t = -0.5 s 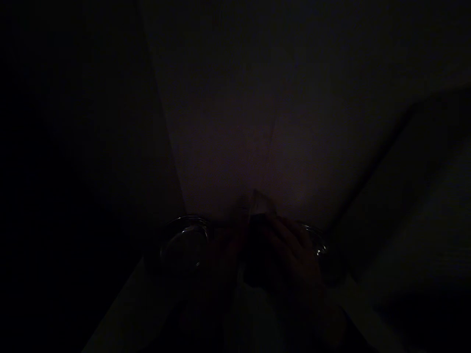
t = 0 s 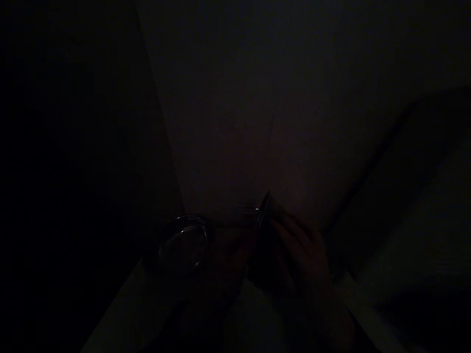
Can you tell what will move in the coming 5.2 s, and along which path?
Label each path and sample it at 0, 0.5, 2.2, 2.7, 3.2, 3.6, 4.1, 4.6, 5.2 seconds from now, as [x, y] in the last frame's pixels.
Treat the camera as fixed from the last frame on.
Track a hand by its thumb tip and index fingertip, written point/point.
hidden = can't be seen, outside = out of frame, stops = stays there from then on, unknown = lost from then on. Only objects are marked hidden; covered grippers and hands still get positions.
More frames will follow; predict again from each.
small metal bowl: [261, 216] [263, 217] [253, 210] [252, 213] [251, 215] [252, 217] [253, 222] [252, 217] [250, 211]
dark cleaning cloth: [268, 256] [269, 257] [263, 251] [258, 250] [258, 251] [258, 250] [257, 250] [257, 244] [254, 248]
left hand: [257, 228]/[258, 237] [257, 230]/[262, 234] [238, 213]/[242, 220] unknown
right hand: [272, 245]/[266, 223] [275, 242]/[269, 221] [272, 248]/[267, 221] [264, 252]/[258, 221] [263, 256]/[255, 223] [265, 256]/[256, 224] [264, 258]/[255, 226] [265, 250]/[255, 220] [261, 256]/[251, 225]

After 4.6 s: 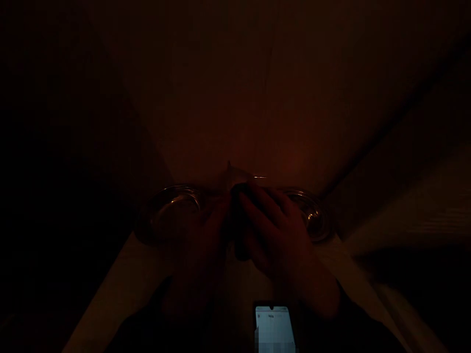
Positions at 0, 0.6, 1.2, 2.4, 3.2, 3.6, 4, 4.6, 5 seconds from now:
dark cleaning cloth: [240, 220] [232, 228] [230, 234] [234, 231] [236, 231] [241, 231] [244, 231] [231, 234] [231, 236]
right hand: [248, 225]/[238, 194] [241, 236]/[230, 201] [237, 241]/[223, 211] [244, 236]/[228, 207] [251, 236]/[237, 205] [254, 230]/[244, 199] [254, 229]/[245, 198] [245, 238]/[232, 208] [245, 241]/[232, 213]

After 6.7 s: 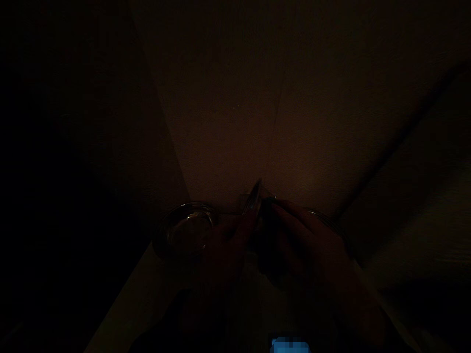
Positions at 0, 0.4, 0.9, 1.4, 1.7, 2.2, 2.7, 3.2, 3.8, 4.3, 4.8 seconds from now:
dark cleaning cloth: [268, 241] [262, 245] [260, 244] [257, 247] [267, 247] [265, 246] [267, 247] [256, 247] [252, 250] [252, 248] [255, 247]
left hand: [257, 207]/[260, 222] [256, 210]/[259, 222] [256, 214]/[261, 224] [254, 212]/[258, 224] [261, 218]/[263, 222] [253, 209]/[257, 218] [252, 210]/[253, 218] [247, 206]/[246, 212] [233, 204]/[241, 214] [238, 203]/[243, 208] [240, 202]/[244, 209]
right hand: [281, 230]/[271, 206] [272, 241]/[260, 215] [274, 242]/[262, 216] [263, 250]/[253, 223] [275, 234]/[268, 207] [273, 238]/[267, 210] [277, 236]/[271, 209] [264, 251]/[254, 223] stops

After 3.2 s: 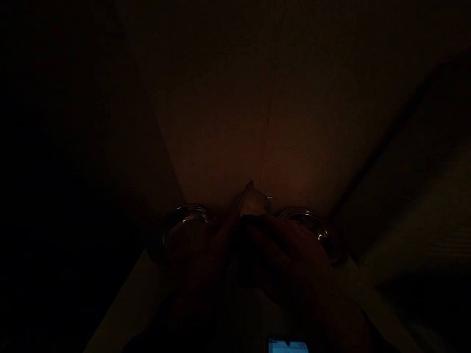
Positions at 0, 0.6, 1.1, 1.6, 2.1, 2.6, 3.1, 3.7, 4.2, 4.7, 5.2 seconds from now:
left hand: [240, 208]/[240, 215] [227, 207]/[235, 217] [231, 206]/[237, 210] [233, 204]/[238, 211] [233, 206]/[236, 212] [225, 206]/[233, 213] [228, 202]/[235, 215] [236, 208]/[240, 213] [241, 211]/[245, 216] stops
right hand: [258, 253]/[247, 225] [259, 253]/[245, 228] [259, 252]/[247, 226] [259, 253]/[248, 228] [257, 255]/[246, 232] [255, 260]/[245, 238] [260, 252]/[248, 229] [260, 250]/[246, 227] [259, 252]/[245, 228] [259, 253]/[248, 228] [260, 252]/[249, 226]

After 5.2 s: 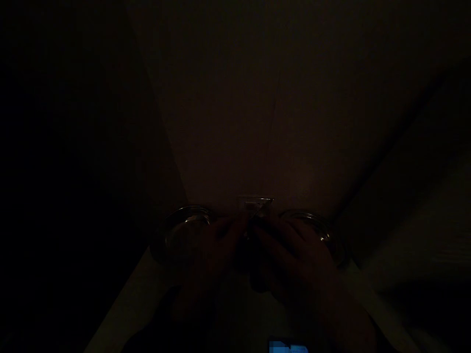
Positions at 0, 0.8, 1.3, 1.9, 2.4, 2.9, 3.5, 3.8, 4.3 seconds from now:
small metal bowl: [258, 216] [258, 215] [260, 214] [258, 215] [259, 214] [257, 213] [259, 215] [255, 227] [257, 226]
dark cleaning cloth: [258, 253] [259, 251] [256, 253] [259, 252] [255, 251] [255, 252] [256, 254] [266, 256] [269, 254]
right hand: [264, 251]/[253, 227] [269, 245]/[258, 222] [265, 251]/[255, 227] [267, 248]/[256, 224] [260, 254]/[249, 229] [261, 254]/[250, 229] [260, 252]/[250, 226] [273, 238]/[265, 216] [275, 234]/[268, 214]

